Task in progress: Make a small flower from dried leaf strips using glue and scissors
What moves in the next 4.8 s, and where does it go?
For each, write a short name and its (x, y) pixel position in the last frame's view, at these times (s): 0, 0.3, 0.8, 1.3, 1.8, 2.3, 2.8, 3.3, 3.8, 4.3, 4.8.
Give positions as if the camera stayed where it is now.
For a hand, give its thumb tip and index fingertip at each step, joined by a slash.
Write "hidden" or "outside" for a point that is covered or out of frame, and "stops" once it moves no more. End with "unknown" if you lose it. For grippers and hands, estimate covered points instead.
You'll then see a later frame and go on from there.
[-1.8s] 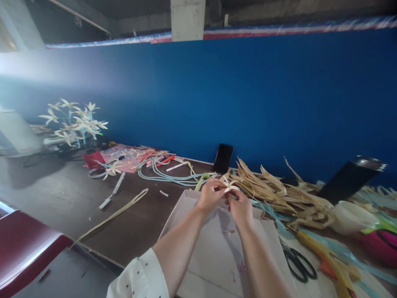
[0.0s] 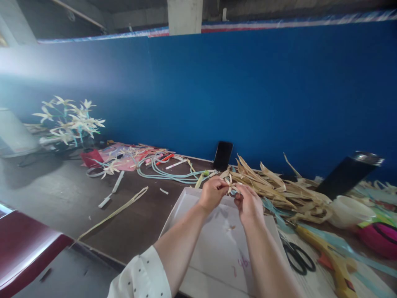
right hand: (236, 183)/(238, 186) (236, 184)/(239, 188) (241, 181)/(236, 180) (235, 183)/(235, 184) (236, 183)/(238, 184) (235, 183)/(237, 185) (235, 183)/(237, 185) (241, 182)/(241, 182) (235, 187)/(236, 184) (228, 188)/(228, 184) (227, 188)/(228, 182)

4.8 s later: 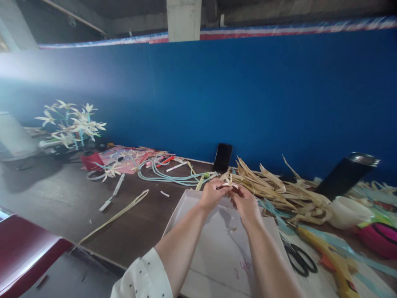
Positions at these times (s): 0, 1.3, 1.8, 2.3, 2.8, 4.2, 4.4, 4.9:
small pale dried-leaf flower: (230, 184) (231, 187) (229, 187) (229, 188) (230, 188) (244, 183) (247, 183) (248, 182)
left hand: (231, 187)/(232, 187) (223, 177)/(223, 181) (225, 181)/(225, 184) (225, 181)/(225, 185) (224, 181)/(223, 185) (219, 177)/(222, 178) (220, 179)/(221, 177) (224, 181)/(224, 180)
right hand: (228, 189)/(228, 184) (230, 189)/(231, 188) (226, 189)/(228, 188) (229, 189)/(228, 190) (229, 188)/(229, 188) (239, 184)/(240, 185) (241, 184)/(242, 186) (244, 183)/(245, 186)

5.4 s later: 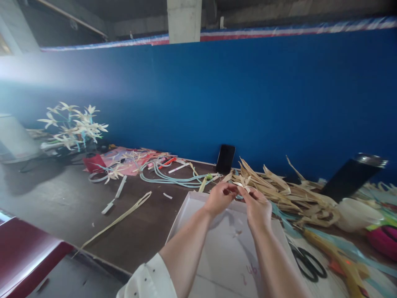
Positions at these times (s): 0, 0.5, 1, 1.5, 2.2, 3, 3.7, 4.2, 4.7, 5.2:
small pale dried-leaf flower: (244, 185) (238, 186) (238, 187) (237, 189) (236, 189) (234, 185) (234, 186) (230, 180) (229, 176) (226, 175)
left hand: (237, 193)/(238, 189) (234, 192)/(237, 195) (234, 193)/(236, 195) (233, 193)/(236, 196) (233, 192)/(236, 195) (230, 188)/(234, 189) (230, 187)/(234, 189) (231, 184)/(232, 186) stops
right hand: (242, 186)/(241, 187) (235, 188)/(235, 188) (237, 189)/(236, 188) (237, 190)/(236, 191) (237, 191)/(235, 190) (235, 191)/(238, 182) (237, 189)/(237, 185) (239, 188)/(240, 182) (237, 189)/(240, 182) (250, 186)/(253, 185)

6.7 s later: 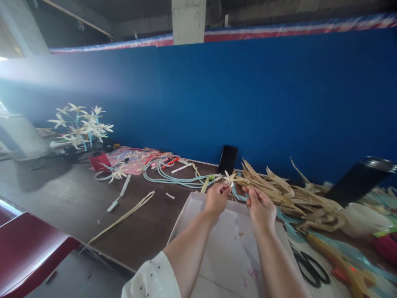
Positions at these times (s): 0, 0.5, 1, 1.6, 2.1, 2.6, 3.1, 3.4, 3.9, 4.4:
small pale dried-leaf flower: (230, 179) (230, 179) (233, 186) (234, 188) (236, 187) (241, 184) (235, 186) stops
left hand: (230, 187)/(231, 190) (229, 188)/(231, 189) (231, 189)/(235, 192) (230, 195)/(237, 195) (232, 194)/(237, 199) (228, 181)/(229, 181) (233, 185)/(229, 190) (232, 184)/(229, 190) stops
right hand: (250, 187)/(246, 186) (244, 188)/(243, 189) (237, 190)/(235, 189) (235, 192)/(236, 189) (238, 191)/(236, 190) (242, 189)/(241, 189) (236, 192)/(235, 190) (232, 191)/(233, 189) (237, 190)/(235, 189) (236, 191)/(234, 190)

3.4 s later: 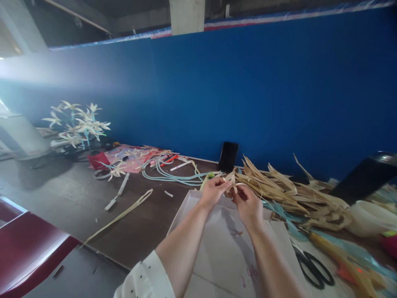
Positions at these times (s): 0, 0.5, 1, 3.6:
right hand: (231, 189)/(232, 186) (236, 188)/(235, 187) (235, 188)/(233, 187) (330, 275)/(323, 270)

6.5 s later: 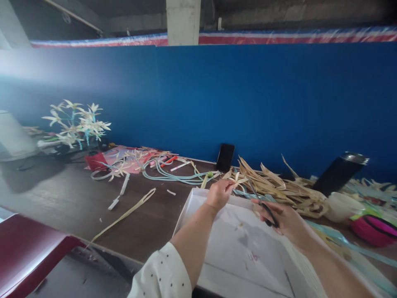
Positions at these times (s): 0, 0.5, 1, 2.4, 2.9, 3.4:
black-handled scissors: (264, 207) (262, 206) (260, 205) (272, 205) (279, 217) (279, 217)
right hand: (256, 207)/(251, 203) (254, 207)/(251, 201) (253, 205)/(250, 201) (266, 203)/(260, 199) (270, 217)/(263, 211) (270, 217)/(265, 210)

